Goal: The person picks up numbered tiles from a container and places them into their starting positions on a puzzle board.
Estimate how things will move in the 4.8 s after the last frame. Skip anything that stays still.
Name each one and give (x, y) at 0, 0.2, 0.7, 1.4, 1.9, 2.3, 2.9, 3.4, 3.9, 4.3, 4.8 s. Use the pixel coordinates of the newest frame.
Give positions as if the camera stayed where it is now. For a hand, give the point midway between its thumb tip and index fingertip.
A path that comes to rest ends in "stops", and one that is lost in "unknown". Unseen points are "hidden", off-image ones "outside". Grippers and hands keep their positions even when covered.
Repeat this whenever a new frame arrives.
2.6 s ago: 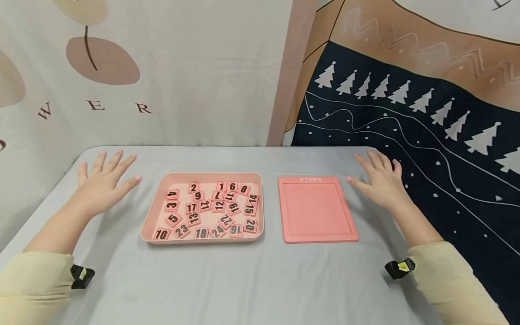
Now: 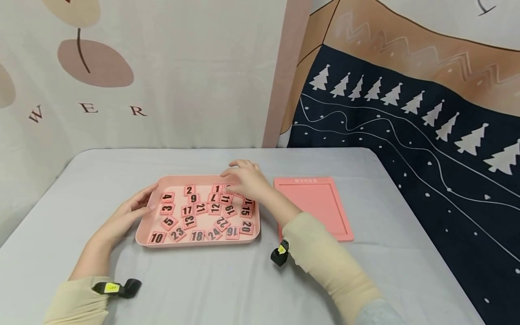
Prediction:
pink number 1 tile: (217, 189) (217, 189) (217, 189) (217, 189) (216, 189) (217, 192) (221, 186) (242, 182) (268, 183) (285, 184) (289, 188)
right hand: (215, 183) (211, 185) (209, 187) (211, 189) (210, 191) (211, 194) (216, 187) (238, 185) (263, 185) (281, 186) (286, 189)

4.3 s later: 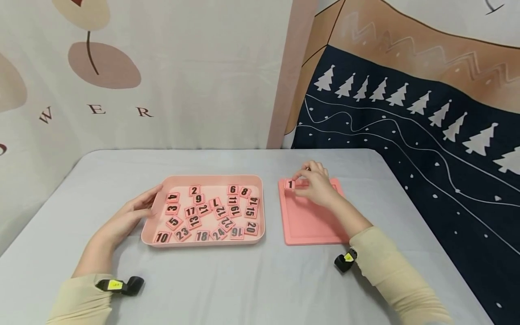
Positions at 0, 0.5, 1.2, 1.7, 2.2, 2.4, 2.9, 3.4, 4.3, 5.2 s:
right hand: (286, 187) (291, 189) (288, 192) (285, 192) (285, 190) (284, 190) (284, 190) (261, 179) (198, 183) (191, 187)

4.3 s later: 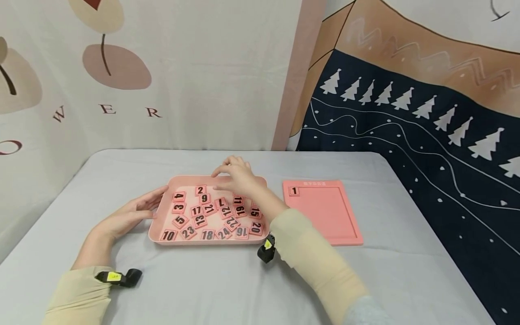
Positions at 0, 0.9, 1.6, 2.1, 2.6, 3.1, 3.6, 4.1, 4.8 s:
pink number 2 tile: (201, 190) (201, 190) (201, 189) (200, 190) (202, 191) (204, 189) (213, 189) (249, 193) (291, 184)
right hand: (204, 182) (197, 186) (198, 186) (195, 191) (197, 193) (198, 191) (210, 191) (246, 194) (288, 186)

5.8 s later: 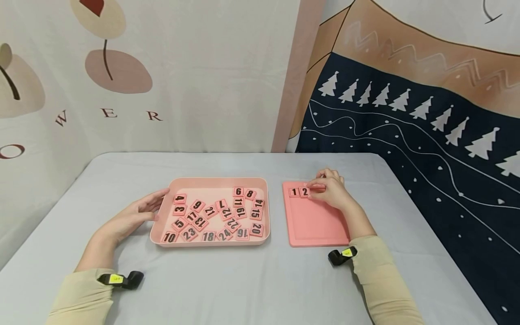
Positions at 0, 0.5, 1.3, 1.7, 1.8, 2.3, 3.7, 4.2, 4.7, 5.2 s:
pink number 3 tile: (179, 210) (179, 210) (179, 210) (179, 210) (179, 210) (179, 210) (179, 209) (182, 206) (196, 195) (229, 192)
right hand: (301, 192) (299, 191) (257, 183) (219, 189) (208, 193) (178, 200) (172, 210) (174, 208) (191, 198) (224, 194)

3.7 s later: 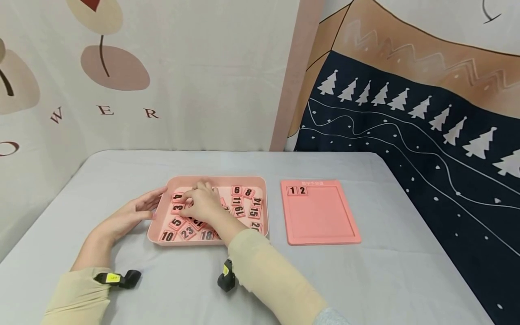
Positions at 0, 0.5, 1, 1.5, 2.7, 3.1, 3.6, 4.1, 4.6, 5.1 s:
pink number 3 tile: (177, 208) (180, 205) (195, 193) (228, 191) (310, 183) (314, 188) stops
right hand: (170, 209) (172, 207) (190, 197) (222, 193) (305, 187) (309, 191) (308, 193) (309, 193) (306, 187) (250, 182)

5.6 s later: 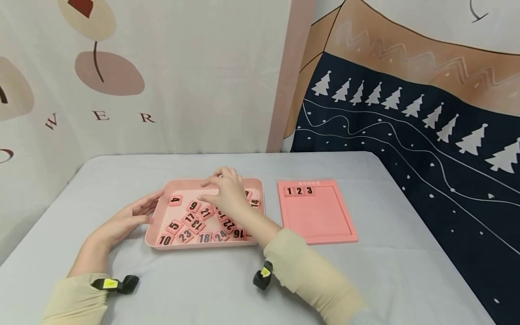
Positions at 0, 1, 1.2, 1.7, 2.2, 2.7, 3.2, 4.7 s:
pink number 4 tile: (175, 200) (175, 200) (175, 199) (174, 200) (174, 202) (186, 195) (216, 197) (319, 193)
right hand: (191, 192) (173, 199) (168, 201) (169, 201) (169, 202) (181, 196) (212, 197) (315, 193)

